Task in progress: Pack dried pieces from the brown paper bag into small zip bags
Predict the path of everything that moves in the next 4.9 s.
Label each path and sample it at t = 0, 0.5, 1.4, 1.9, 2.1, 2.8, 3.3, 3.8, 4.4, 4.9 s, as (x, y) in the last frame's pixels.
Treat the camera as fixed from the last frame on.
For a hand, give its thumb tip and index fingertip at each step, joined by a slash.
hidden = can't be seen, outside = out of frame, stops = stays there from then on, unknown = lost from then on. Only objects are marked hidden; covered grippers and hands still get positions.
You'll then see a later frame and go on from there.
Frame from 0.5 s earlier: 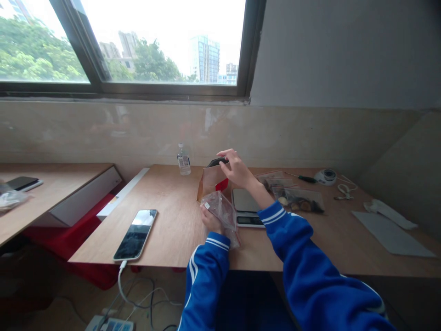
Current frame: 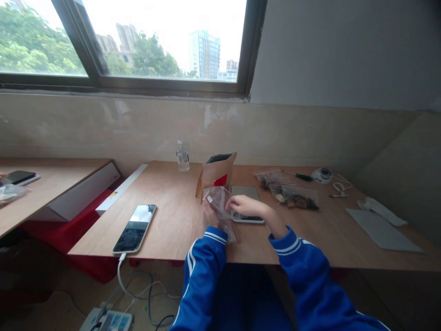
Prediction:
clear zip bag with small white label: (218, 205) (219, 208) (229, 230) (223, 221) (221, 228) stops
clear zip bag for dark dried pieces: (302, 198) (302, 198) (302, 198) (302, 198) (304, 199) (282, 239) (247, 229) (243, 229) (243, 227) (258, 213)
right hand: (232, 206)/(227, 211) (225, 211)/(223, 219) (233, 209)/(230, 211) (287, 204)/(293, 197) (292, 205)/(291, 203) (300, 219)/(291, 214) (253, 230)/(246, 226) (250, 231)/(239, 229) (252, 228)/(243, 228) (280, 211)/(269, 209)

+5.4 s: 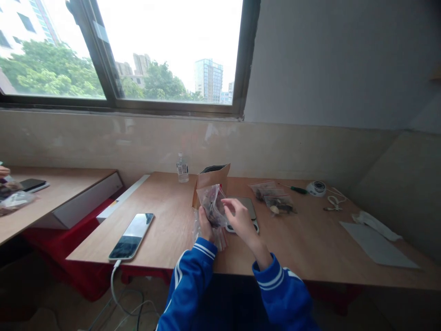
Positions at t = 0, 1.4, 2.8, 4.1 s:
left hand: (202, 207)/(212, 201) (200, 210)/(207, 209) stops
right hand: (226, 206)/(222, 202) (219, 202)/(218, 200) (216, 170)/(211, 167) (214, 229)/(211, 229)

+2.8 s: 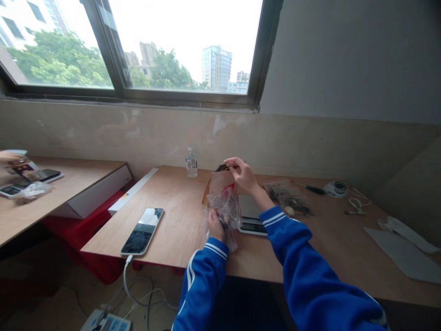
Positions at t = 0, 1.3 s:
right hand: (231, 167)/(225, 163) (226, 228)/(223, 228)

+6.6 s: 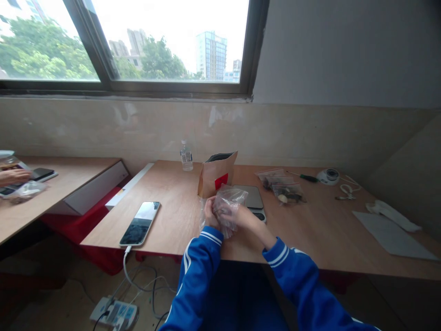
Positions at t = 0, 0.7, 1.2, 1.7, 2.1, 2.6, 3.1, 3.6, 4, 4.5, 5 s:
clear zip bag for dark dried pieces: (229, 206) (224, 207) (224, 209) (239, 215) (260, 237) (249, 229) (220, 226) stops
clear zip bag for pale and brown dried pieces: (287, 193) (287, 193) (287, 193) (287, 193) (287, 193) (287, 193) (287, 193) (289, 192) (294, 194) (257, 247) (238, 229)
small tan dried piece: hidden (233, 182) (224, 154) hidden hidden hidden hidden hidden hidden hidden hidden
pale dried piece: hidden hidden hidden hidden hidden hidden hidden hidden hidden (263, 235) (232, 225)
left hand: (210, 201)/(216, 199) (207, 199)/(214, 202) (207, 199)/(214, 204) (223, 202)/(226, 208) (241, 215)/(242, 217) (224, 213)/(224, 215) (211, 205)/(201, 197) (225, 216)/(221, 205) (217, 210)/(220, 206) (245, 233)/(240, 227) (238, 225)/(238, 220)
right hand: (221, 216)/(218, 211) (235, 181)/(234, 181) (225, 158)/(223, 154) (246, 201)/(241, 204) (266, 213)/(255, 214) (250, 229)/(245, 232) (267, 225)/(259, 224) (277, 203)/(281, 193) (298, 202)/(295, 199) (272, 218)/(264, 214) (244, 223)/(240, 221)

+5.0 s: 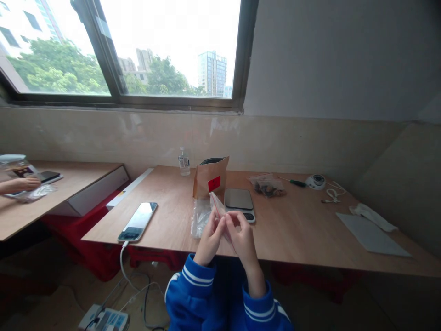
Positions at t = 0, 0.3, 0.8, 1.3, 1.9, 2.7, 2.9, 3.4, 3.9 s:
clear zip bag for pale and brown dried pieces: (222, 219) (213, 217) (210, 218) (210, 219) (219, 228) (232, 210) (230, 202) (213, 197) (212, 200)
pale dried piece: (220, 219) (205, 214) (203, 216) (203, 217) hidden hidden hidden hidden hidden
left hand: (224, 219)/(226, 216) (222, 218)/(225, 214) (220, 218)/(223, 220) (218, 218)/(222, 222) (226, 224)/(227, 233) (216, 202)/(229, 203) (214, 193)/(226, 198) (203, 195)/(210, 198) (205, 195)/(209, 195)
right hand: (229, 216)/(227, 216) (225, 221)/(221, 215) (225, 222)/(218, 214) (224, 222)/(219, 223) (231, 223)/(225, 227) (254, 206)/(246, 206) (246, 199)/(242, 199) (219, 196)/(216, 191) (207, 207)/(212, 208)

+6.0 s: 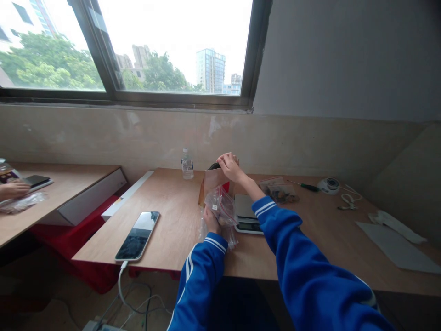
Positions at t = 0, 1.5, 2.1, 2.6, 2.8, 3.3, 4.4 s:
dark brown dried chunk: hidden hidden (226, 226) (239, 182) (232, 153) (219, 163) hidden
right hand: (219, 158)/(219, 159) (222, 231)/(211, 213) (220, 233)/(216, 226) (233, 183)/(233, 174) (225, 154)/(230, 146) (217, 163)/(217, 159) (220, 221)/(219, 222)

